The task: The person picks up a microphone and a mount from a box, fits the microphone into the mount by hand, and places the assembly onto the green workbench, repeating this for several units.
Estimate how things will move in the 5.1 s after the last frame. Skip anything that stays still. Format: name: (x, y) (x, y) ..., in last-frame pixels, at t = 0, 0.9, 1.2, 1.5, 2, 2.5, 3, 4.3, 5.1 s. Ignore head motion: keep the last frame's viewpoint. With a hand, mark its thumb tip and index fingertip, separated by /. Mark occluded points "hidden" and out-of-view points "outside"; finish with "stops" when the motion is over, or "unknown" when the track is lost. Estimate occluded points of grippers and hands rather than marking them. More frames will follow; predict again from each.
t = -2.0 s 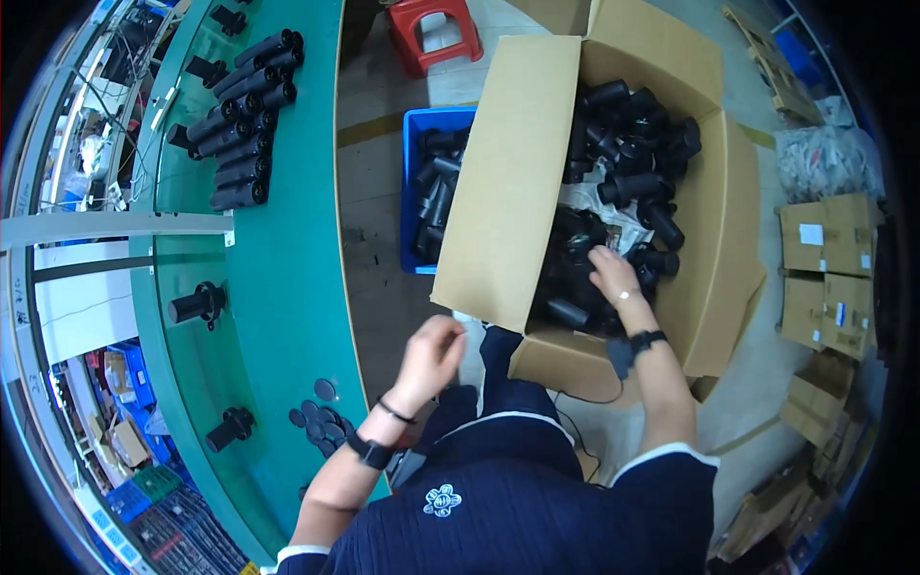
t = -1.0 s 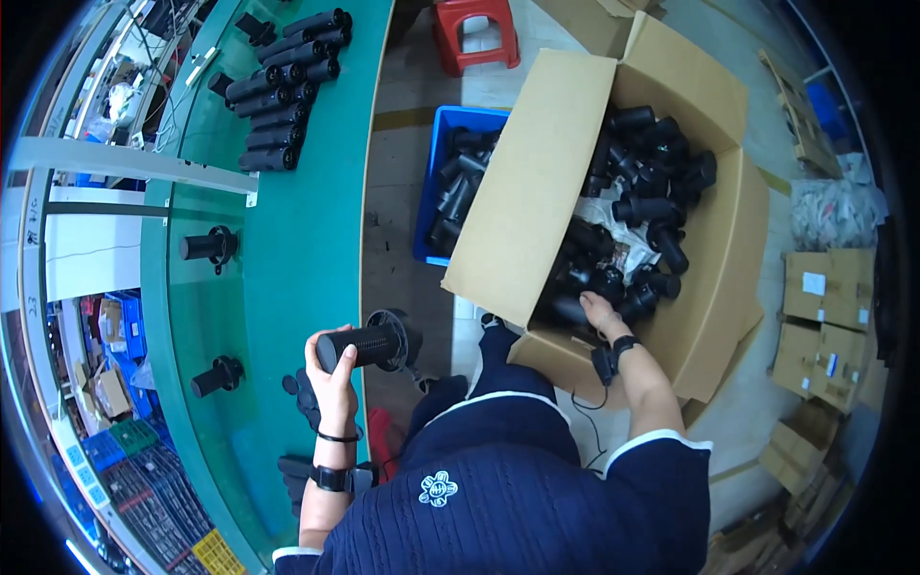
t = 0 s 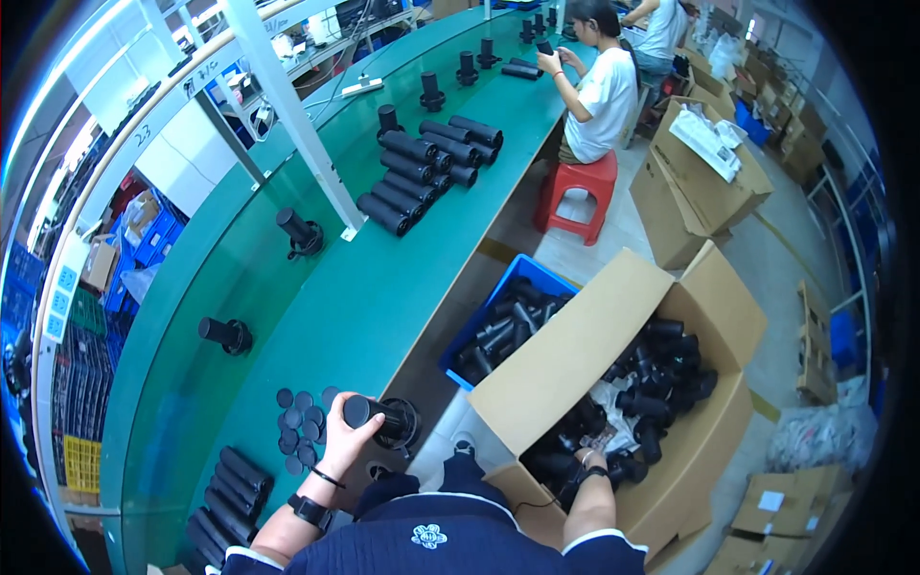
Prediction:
black microphone with ring mount: (381, 418) (326, 429) (323, 433) (315, 430) (258, 415) (228, 401) (224, 408) stops
black microphone with ring mount: hidden hidden hidden hidden (642, 427) (381, 326) (313, 333) (248, 388) (280, 396)
black microphone with ring mount: hidden hidden hidden hidden (621, 462) (399, 383) (340, 355) (286, 350) (286, 350)
left hand: (384, 418)/(366, 401) (326, 424)/(311, 415) (320, 429)/(304, 419) (314, 425)/(298, 417) (258, 411)/(243, 407) (235, 395)/(218, 391) (232, 406)/(208, 394) (237, 395)/(238, 375) (264, 390)/(290, 383)
right hand: (580, 456)/(584, 454) (586, 460)/(592, 464) (587, 456)/(584, 462) (590, 460)/(591, 467) (655, 451)/(663, 454) (390, 335)/(401, 325) (314, 328)/(322, 320) (295, 408)/(286, 379) (276, 376)/(285, 379)

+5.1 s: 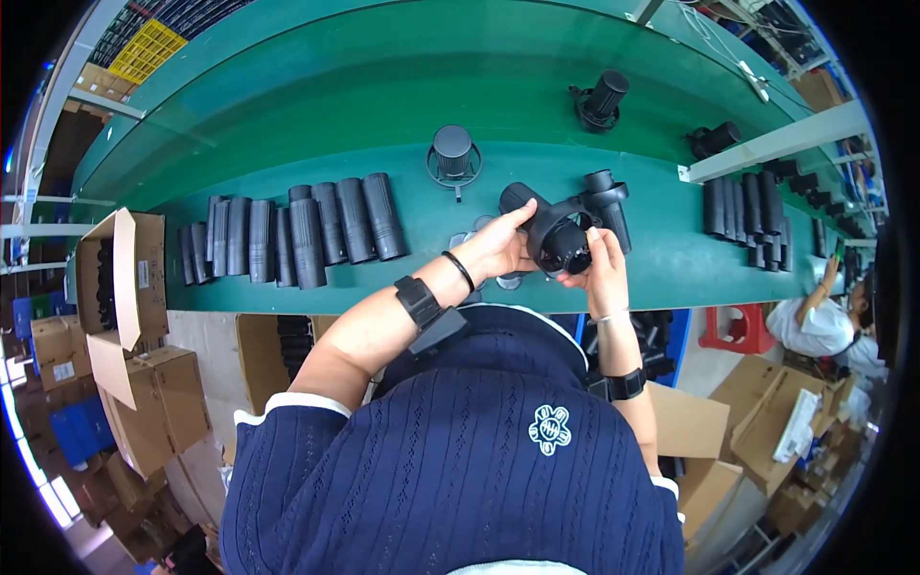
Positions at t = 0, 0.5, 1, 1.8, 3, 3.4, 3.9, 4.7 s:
black microphone with ring mount: (453, 154) (453, 154) (453, 154) (453, 154) (450, 152) (478, 164) (464, 184) (484, 185)
black microphone with ring mount: (548, 230) (548, 229) (545, 234) (549, 209) (521, 81) stops
left hand: (532, 200)/(557, 222) (532, 200)/(552, 222) (539, 198)/(552, 217) (548, 190)/(547, 194) (425, 136)/(426, 122) (460, 141)/(455, 125) (421, 156)/(452, 175) (491, 203)/(473, 162)
right hand: (590, 231)/(583, 235) (562, 257)/(582, 232) (569, 250)/(579, 246) (603, 234)/(586, 236) (533, 152)/(530, 133) (505, 225)/(514, 169) (491, 214)/(507, 185) (520, 193)/(483, 207)

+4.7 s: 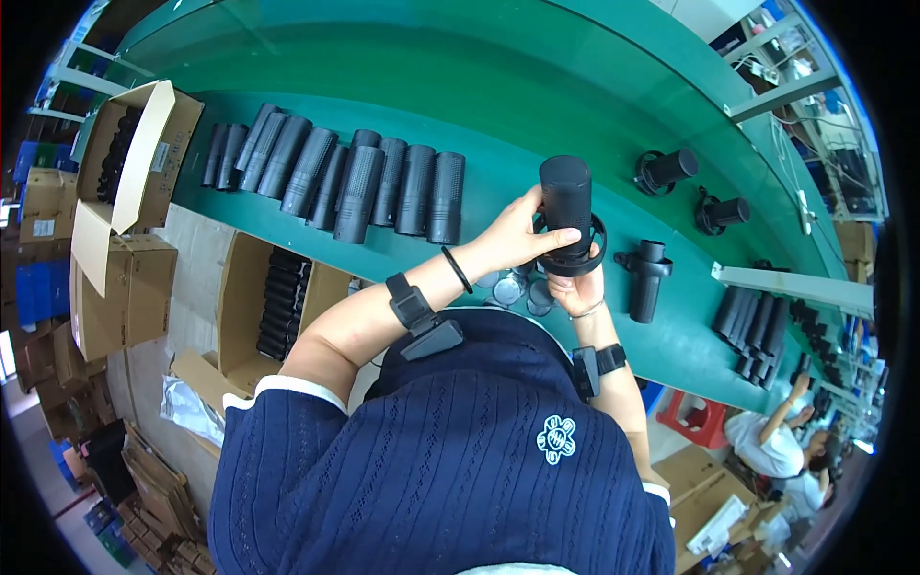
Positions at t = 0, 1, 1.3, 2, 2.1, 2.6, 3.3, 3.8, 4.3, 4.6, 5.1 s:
black microphone with ring mount: (569, 216) (595, 222) (582, 203) (539, 170) (540, 161) (547, 100) (587, 122) stops
black microphone with ring mount: (647, 276) (647, 276) (647, 276) (647, 276) (647, 276) (647, 276) (606, 259) (541, 210) (537, 231) stops
left hand: (577, 239)/(569, 191) (600, 228)/(598, 183) (590, 173)/(575, 169) (527, 133)/(543, 148) (521, 124)/(540, 135) (543, 97)/(509, 79) (586, 269)/(619, 215) (551, 189)/(542, 203) (538, 209)/(532, 232) (536, 210)/(526, 234) (528, 206)/(532, 227)
right hand: (588, 234)/(550, 232) (586, 249)/(550, 256) (606, 254)/(567, 255) (646, 302)/(633, 294) (654, 311)/(642, 304) (646, 331)/(657, 327) (633, 295)/(646, 253) (548, 271)/(579, 240) (541, 249)/(563, 229) (535, 255)/(552, 222) (534, 252)/(553, 223)

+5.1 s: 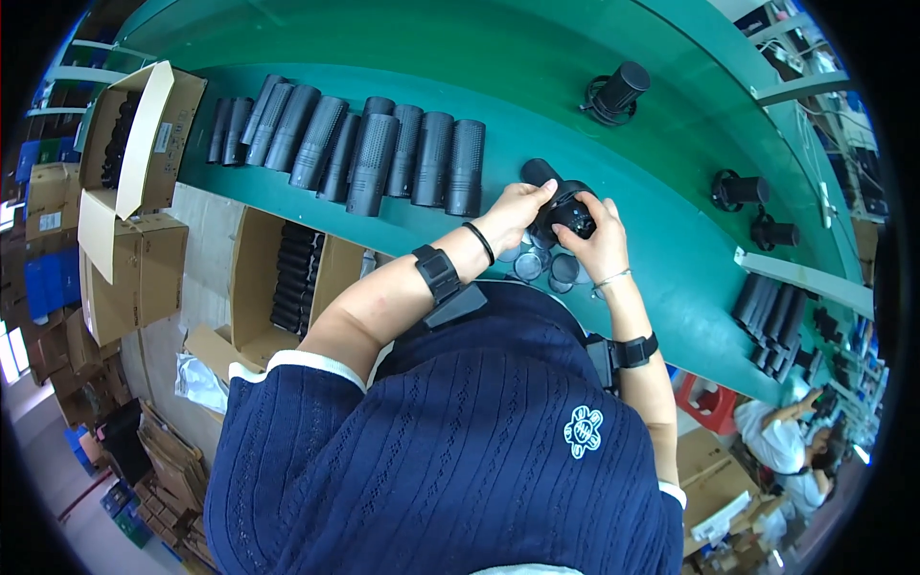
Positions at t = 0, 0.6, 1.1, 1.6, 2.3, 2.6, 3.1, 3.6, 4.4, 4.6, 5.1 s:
left hand: (554, 180)/(558, 202) (552, 180)/(558, 201) (555, 173)/(547, 186) (583, 173)/(560, 188) (590, 171)/(561, 183) (560, 162)/(546, 182) (557, 168)/(556, 192) (550, 156)/(556, 186) (555, 198)/(554, 184) (552, 198)/(551, 183) (559, 194)/(546, 177)
right hand: (561, 229)/(580, 199) (560, 230)/(581, 196) (564, 221)/(581, 191) (570, 231)/(564, 200) (564, 227)/(552, 198) (571, 205)/(577, 183) (563, 212)/(575, 186) (591, 186)/(584, 189) (571, 210)/(586, 190) stops

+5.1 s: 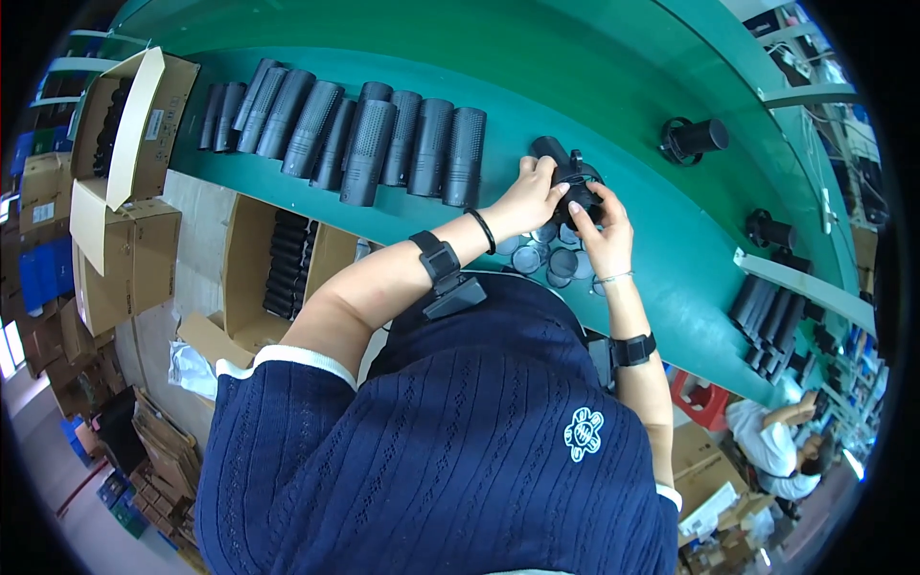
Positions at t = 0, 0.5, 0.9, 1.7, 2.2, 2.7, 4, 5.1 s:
black microphone with ring mount: (571, 180) (573, 181) (573, 179) (572, 180) (572, 181) (580, 184) (608, 152) (661, 135)
left hand: (565, 190)/(552, 171) (564, 186)/(555, 167) (566, 181)/(555, 168) (566, 177)/(551, 171) (563, 178)/(550, 173) (568, 170)/(568, 184) (626, 157)/(615, 114) (608, 291)/(607, 289)
right hand: (575, 208)/(593, 184) (573, 207)/(590, 186) (575, 201)/(593, 183) (568, 201)/(590, 181) (565, 206)/(588, 184) (609, 189)/(605, 196) (635, 214)/(596, 209) (503, 450)/(501, 448)

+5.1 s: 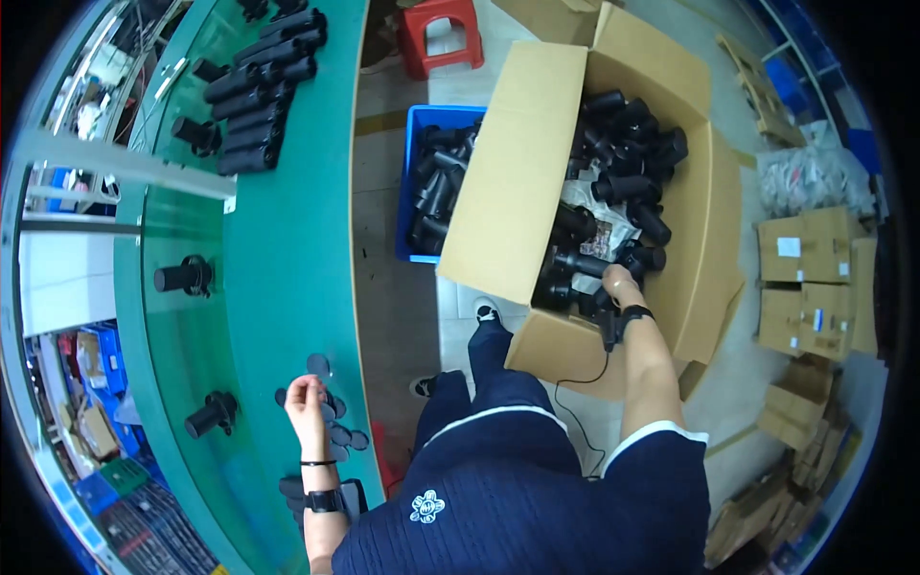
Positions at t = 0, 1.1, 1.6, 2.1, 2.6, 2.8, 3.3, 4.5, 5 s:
black microphone with ring mount: (592, 269) (553, 275) (463, 288) (407, 324) (301, 427) (278, 474) (269, 506) (271, 464) (286, 456)
black microphone with ring mount: hidden hidden (597, 229) (614, 203) (309, 286) (255, 337) (234, 364) stops
black microphone with ring mount: hidden hidden hidden (625, 255) (424, 303) (318, 331) (289, 297) (236, 368) (236, 368)
left hand: (310, 382)/(311, 380) (563, 296)/(551, 253) (473, 295)/(461, 277) (422, 324)/(408, 309) (297, 426)/(285, 417) (267, 480)/(264, 467) (260, 512)/(258, 501) (272, 473)/(276, 453) (254, 452)/(273, 439)
right hand: (602, 277)/(604, 275) (589, 282)/(591, 269) (603, 224)/(609, 217) (627, 210)/(633, 206) (402, 237)/(390, 218) (296, 282)/(287, 272) (282, 261)/(256, 250) (273, 471)/(250, 459) (292, 458)/(267, 453)

